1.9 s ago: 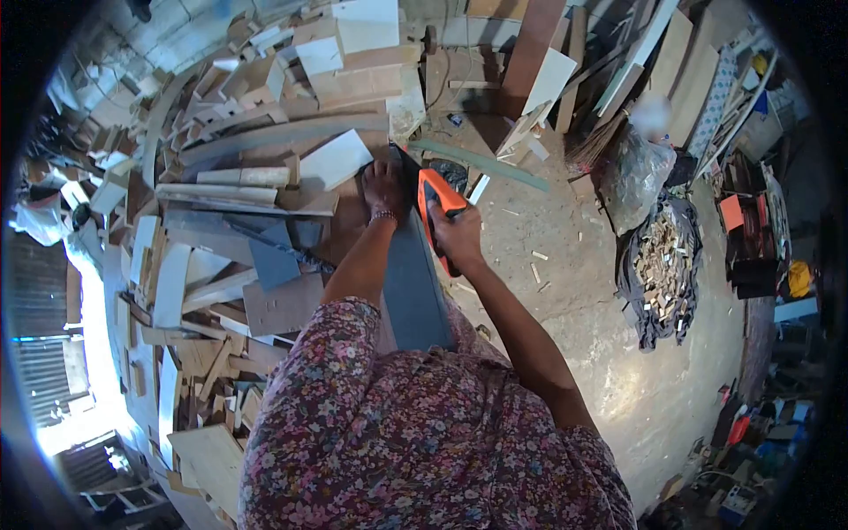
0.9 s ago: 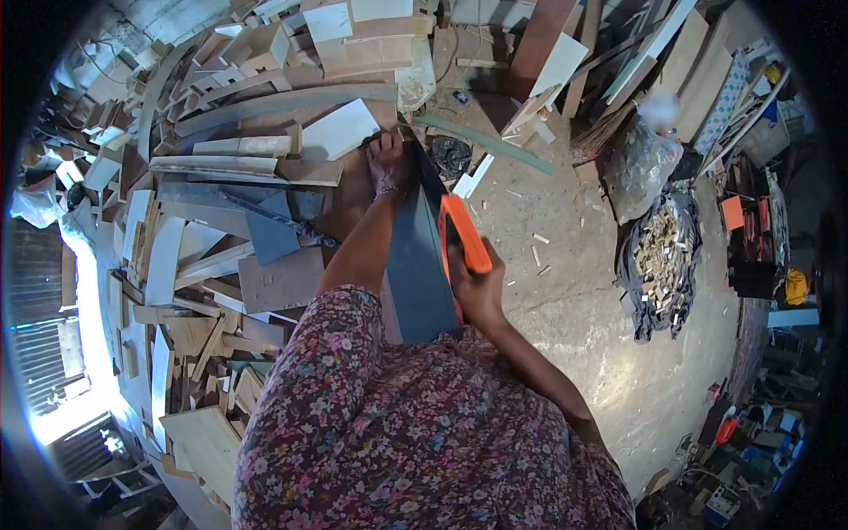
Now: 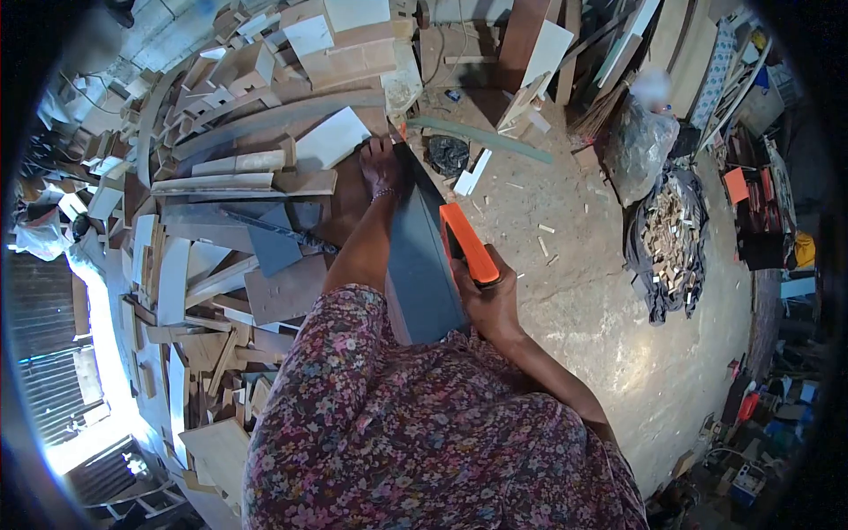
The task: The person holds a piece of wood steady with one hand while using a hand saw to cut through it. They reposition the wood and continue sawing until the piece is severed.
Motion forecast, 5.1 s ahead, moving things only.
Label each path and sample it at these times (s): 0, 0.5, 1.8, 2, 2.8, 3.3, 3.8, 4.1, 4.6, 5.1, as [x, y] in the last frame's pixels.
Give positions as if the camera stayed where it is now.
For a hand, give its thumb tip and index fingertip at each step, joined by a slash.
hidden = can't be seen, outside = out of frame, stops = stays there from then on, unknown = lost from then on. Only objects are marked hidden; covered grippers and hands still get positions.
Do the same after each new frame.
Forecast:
hand saw with orange handle: [443, 215] [414, 151] [417, 152] [415, 150] [417, 151] [416, 151] [416, 150] [416, 151] [423, 150] [412, 150]
right hand: [457, 264]/[466, 261] [415, 173]/[425, 172] [415, 179]/[428, 178] [412, 179]/[425, 178] [413, 179]/[426, 175] [412, 179]/[426, 176] [412, 180]/[426, 176] [409, 179]/[424, 173] [423, 171]/[428, 176] [410, 178]/[420, 177]

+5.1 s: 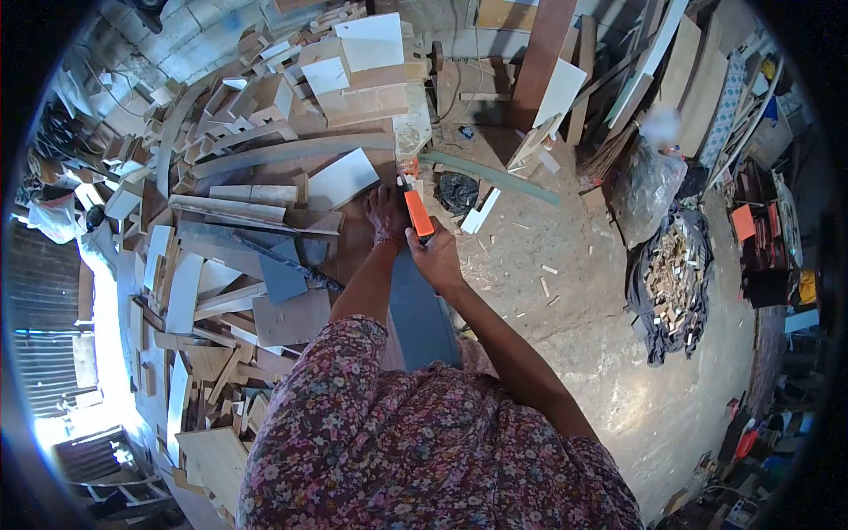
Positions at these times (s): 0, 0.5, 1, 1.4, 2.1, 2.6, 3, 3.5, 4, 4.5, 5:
hand saw with orange handle: [413, 203] [416, 202] [419, 202] [416, 202] [417, 202] [417, 202] [419, 212] [414, 218] [419, 239] [420, 227] [418, 209]
right hand: [409, 230]/[419, 228] [412, 228]/[424, 224] [414, 228]/[425, 224] [408, 232]/[422, 223] [411, 230]/[424, 227] [409, 228]/[420, 228] [419, 228]/[423, 234] [411, 240]/[427, 248] [429, 273]/[440, 276] [426, 254]/[437, 254] [420, 234]/[432, 230]

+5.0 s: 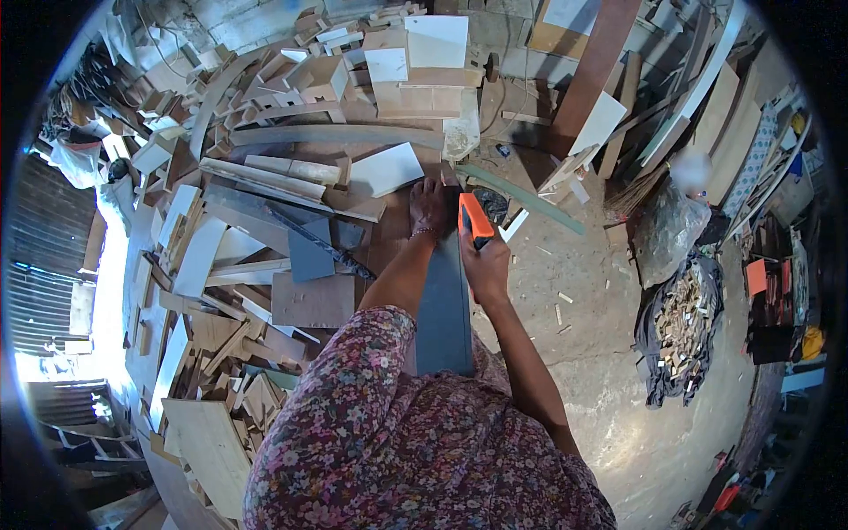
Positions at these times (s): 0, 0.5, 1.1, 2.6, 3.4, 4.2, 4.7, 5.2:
hand saw with orange handle: [466, 208] [478, 235] [480, 210] [478, 209] [477, 213] [479, 223] [486, 232] [481, 233]
left hand: [441, 197]/[441, 185] [441, 194]/[442, 182] [449, 198]/[447, 190] [447, 198]/[445, 187] [445, 200]/[446, 187] [445, 207]/[444, 195] [449, 207]/[447, 198] [456, 209]/[450, 188]
right hand: [465, 233]/[477, 232] [484, 278]/[492, 280] [478, 233]/[487, 234] [480, 240]/[484, 244] [470, 240]/[481, 237] [468, 254]/[480, 253] [477, 262]/[489, 261] [473, 263]/[482, 261]

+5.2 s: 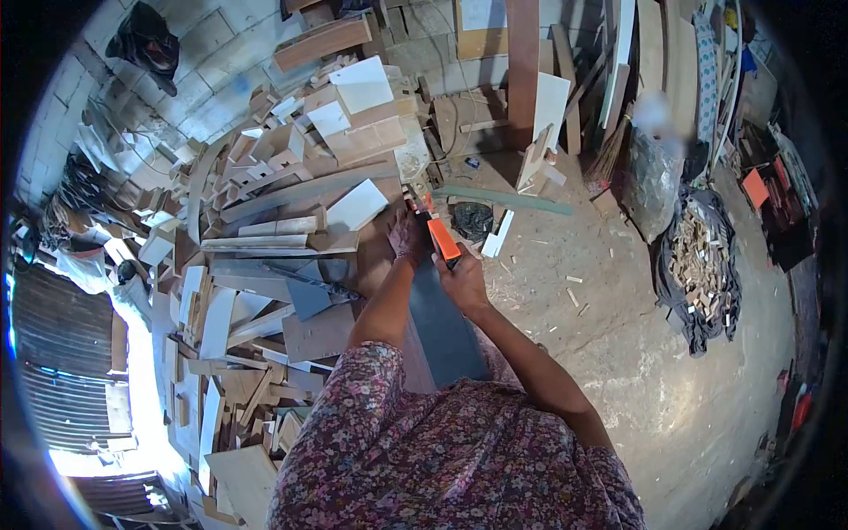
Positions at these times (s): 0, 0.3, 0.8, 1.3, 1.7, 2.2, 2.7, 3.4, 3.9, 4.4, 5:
hand saw with orange handle: [436, 229] [429, 225] [423, 215] [437, 259] [419, 222] [441, 251] [426, 240] [424, 232] [446, 245] [421, 217] [439, 248]
left hand: [422, 221]/[412, 205] [415, 226]/[408, 213] [413, 225]/[404, 213] [407, 220]/[402, 209] [408, 221]/[404, 210] [405, 221]/[403, 213] [410, 220]/[407, 211] [414, 221]/[409, 209] [403, 216]/[404, 210] [415, 220]/[410, 213] [403, 218]/[402, 211]
right hand: [436, 257]/[446, 253] [428, 248]/[438, 244] [420, 232]/[432, 232] [448, 298]/[455, 296] [419, 246]/[429, 245] [448, 289]/[456, 289] [432, 273]/[439, 270] [429, 260]/[436, 255] [452, 283]/[458, 277] [423, 240]/[430, 237] [448, 286]/[453, 283]

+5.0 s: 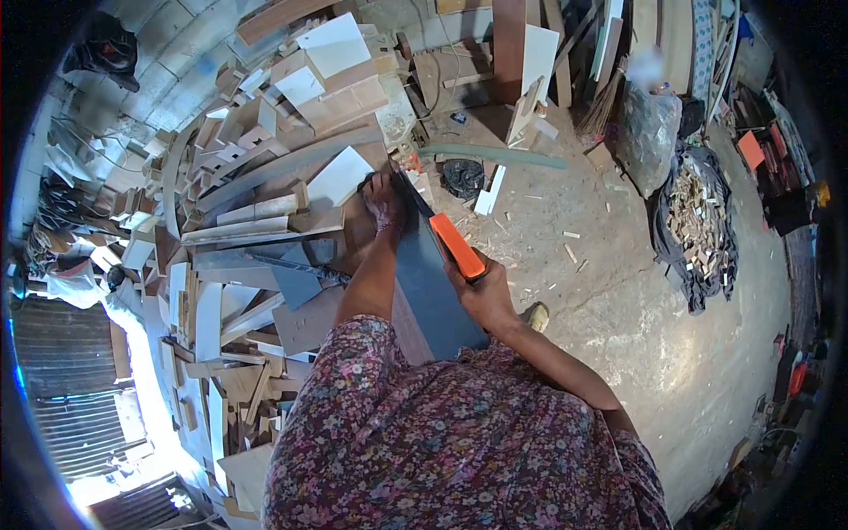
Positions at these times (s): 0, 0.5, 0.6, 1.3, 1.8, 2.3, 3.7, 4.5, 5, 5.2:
hand saw with orange handle: [436, 223] [414, 185] [413, 187] [414, 203] [440, 218] [411, 186] [426, 213] [428, 216] [418, 194] [420, 193]
right hand: [450, 265]/[455, 261] [416, 211]/[424, 208] [419, 217]/[427, 212] [423, 236]/[428, 233] [458, 256]/[462, 248] [419, 216]/[425, 212] [444, 243]/[449, 246] [444, 255]/[448, 248] [433, 226]/[436, 217] [432, 221]/[438, 216]

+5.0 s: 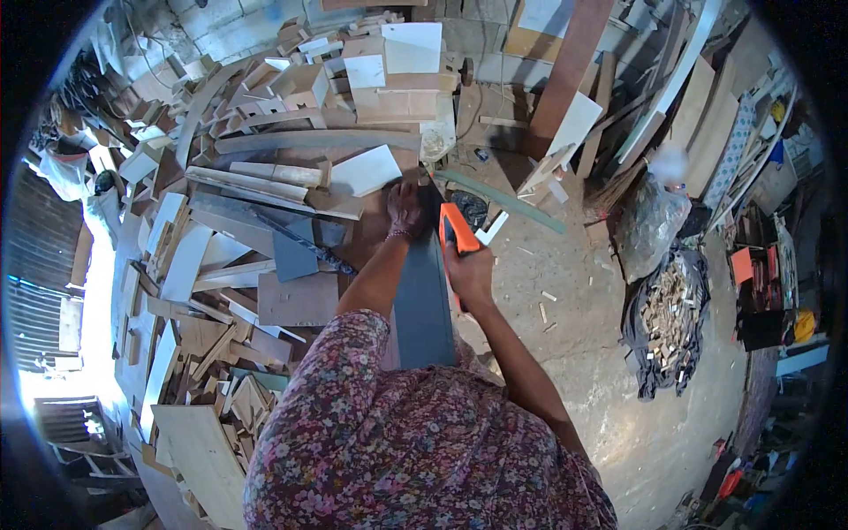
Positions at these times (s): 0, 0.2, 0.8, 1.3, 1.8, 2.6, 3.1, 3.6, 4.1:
hand saw with orange handle: [447, 215] [449, 215] [457, 242] [448, 217] [459, 251] [454, 211] [443, 219] [459, 249] [455, 217]
right hand: [451, 249]/[455, 242] [452, 244]/[456, 241] [463, 284]/[467, 280] [450, 246]/[457, 244] [456, 299]/[466, 298] [448, 238]/[456, 236] [439, 258]/[449, 256] [459, 295]/[464, 295] [449, 256]/[457, 253]

